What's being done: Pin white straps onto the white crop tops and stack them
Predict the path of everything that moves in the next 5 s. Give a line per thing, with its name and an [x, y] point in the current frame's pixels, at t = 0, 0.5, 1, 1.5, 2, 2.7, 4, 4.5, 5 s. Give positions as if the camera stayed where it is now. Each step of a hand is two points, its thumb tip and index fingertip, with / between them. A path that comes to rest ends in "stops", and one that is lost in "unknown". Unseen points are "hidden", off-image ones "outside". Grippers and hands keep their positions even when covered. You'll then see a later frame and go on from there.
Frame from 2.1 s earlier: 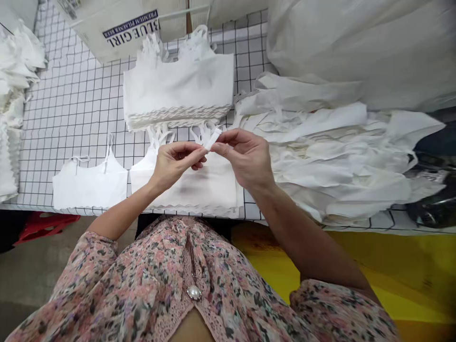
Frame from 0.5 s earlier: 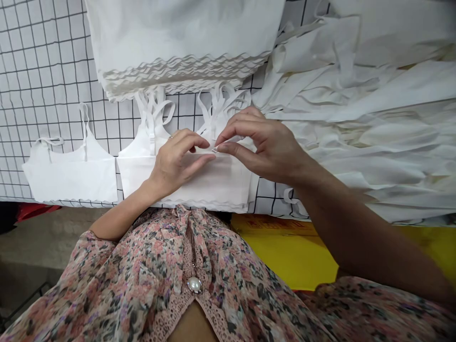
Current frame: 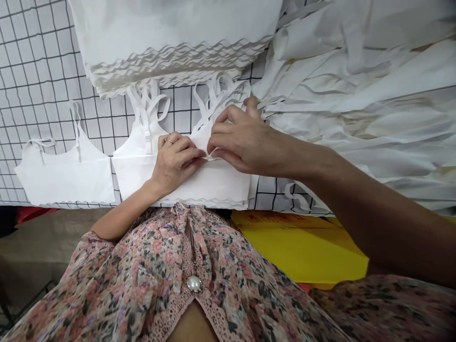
white strap: [209, 155] [206, 154] [205, 143] [205, 118] [208, 105] [206, 90] [208, 103] [207, 107] [202, 112]
stack of white scalloped crop tops: [184, 179] [184, 179] [184, 179] [184, 179] [184, 179] [184, 179] [181, 169] [183, 173] [180, 181]
left hand: [202, 156]/[204, 157] [208, 160]/[200, 161] [204, 162]/[194, 165] [198, 163]/[187, 164] [216, 115]/[215, 119] [235, 42]/[233, 20] [134, 179]/[125, 180] [141, 172]/[131, 170] [144, 173]/[136, 169]
right hand: [204, 153]/[210, 158] [202, 156]/[199, 159] [208, 143]/[212, 127] [218, 71]/[209, 79] [203, 174]/[194, 149] [188, 195]/[178, 171] [231, 170]/[250, 162] [223, 174]/[240, 167] unknown

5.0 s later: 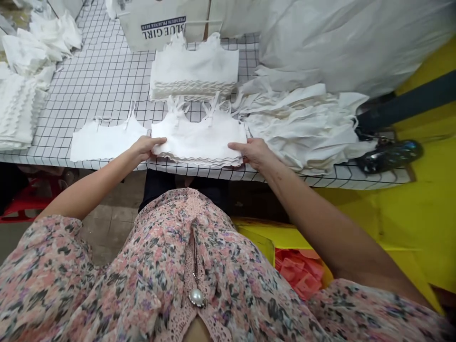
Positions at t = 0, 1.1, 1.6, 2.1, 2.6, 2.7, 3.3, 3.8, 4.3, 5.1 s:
stack of white scalloped crop tops: [198, 139] [198, 138] [216, 10] [193, 39] [192, 59] [192, 57] [193, 66] stops
left hand: [170, 141]/[165, 139] [173, 144]/[167, 143] [149, 7]/[149, 4] [159, 46]/[155, 45] [161, 71]/[157, 71] [161, 72]/[156, 71] [189, 66]/[186, 47] [194, 62]/[184, 84] [111, 138]/[115, 130] [135, 148]/[132, 136]

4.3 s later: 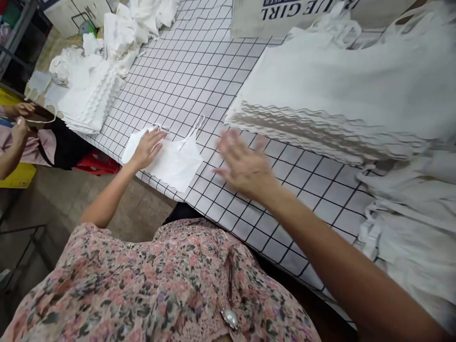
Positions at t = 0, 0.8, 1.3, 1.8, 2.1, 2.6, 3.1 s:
white crop top with thin straps: [164, 160] [164, 160] [164, 160] [168, 164] [147, 126] outside hidden
left hand: [162, 145]/[169, 136] [182, 165]/[184, 148] [183, 170]/[184, 153] [160, 150]/[154, 155] [129, 85]/[134, 93] outside [234, 133]/[231, 126]
right hand: [213, 169]/[212, 140] [192, 195]/[187, 169] [191, 195]/[187, 172] [200, 178]/[194, 164] [217, 199]/[209, 183] [217, 198]/[208, 184] [221, 202]/[215, 187]

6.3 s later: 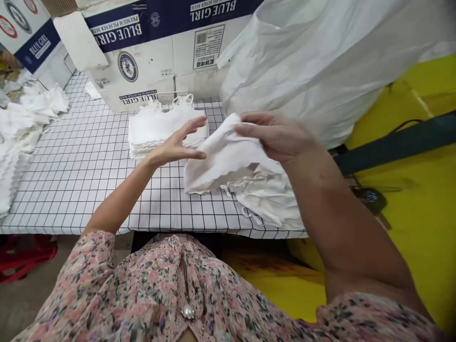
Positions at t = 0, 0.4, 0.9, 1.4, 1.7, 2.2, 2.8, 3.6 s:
crumpled white scalloped crop top: [224, 157] [198, 160] [176, 183] [176, 185] [178, 190] [173, 196] [179, 195] [185, 192]
left hand: [205, 156]/[205, 139] [189, 146]/[187, 145] [161, 168]/[160, 162] [163, 204]/[165, 202] [151, 198]/[154, 195] [161, 190]/[160, 184] [182, 189]/[179, 185] [187, 200]/[181, 186]
right hand: [230, 130]/[223, 131] [238, 135]/[249, 144] [221, 154]/[223, 148] [191, 183]/[189, 183] [195, 180]/[191, 185] [185, 187]/[188, 190] [177, 183]/[183, 177] [186, 182]/[192, 183]

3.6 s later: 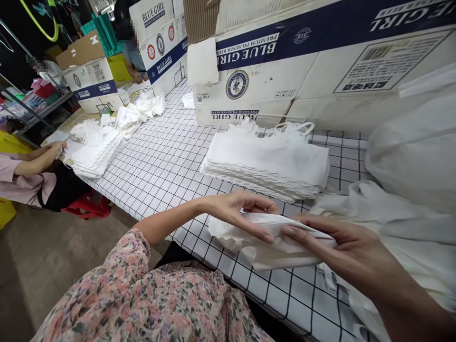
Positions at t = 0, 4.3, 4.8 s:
crumpled white scalloped crop top: [269, 240] [249, 239] [249, 239]
left hand: [273, 254]/[265, 229] [145, 147]/[148, 138] [155, 122]/[157, 114]

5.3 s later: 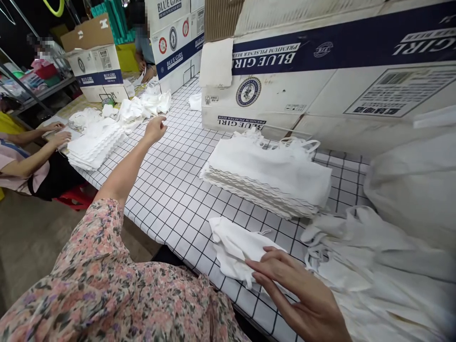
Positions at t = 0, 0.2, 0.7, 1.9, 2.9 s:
left hand: [164, 126]/[166, 122] [164, 122]/[164, 123] [188, 125]/[187, 122] [162, 129]/[164, 126] [167, 129]/[169, 125]
right hand: [257, 270]/[246, 266] [246, 263]/[236, 257] [279, 264]/[272, 259] [249, 260]/[255, 250] [250, 262]/[254, 250]

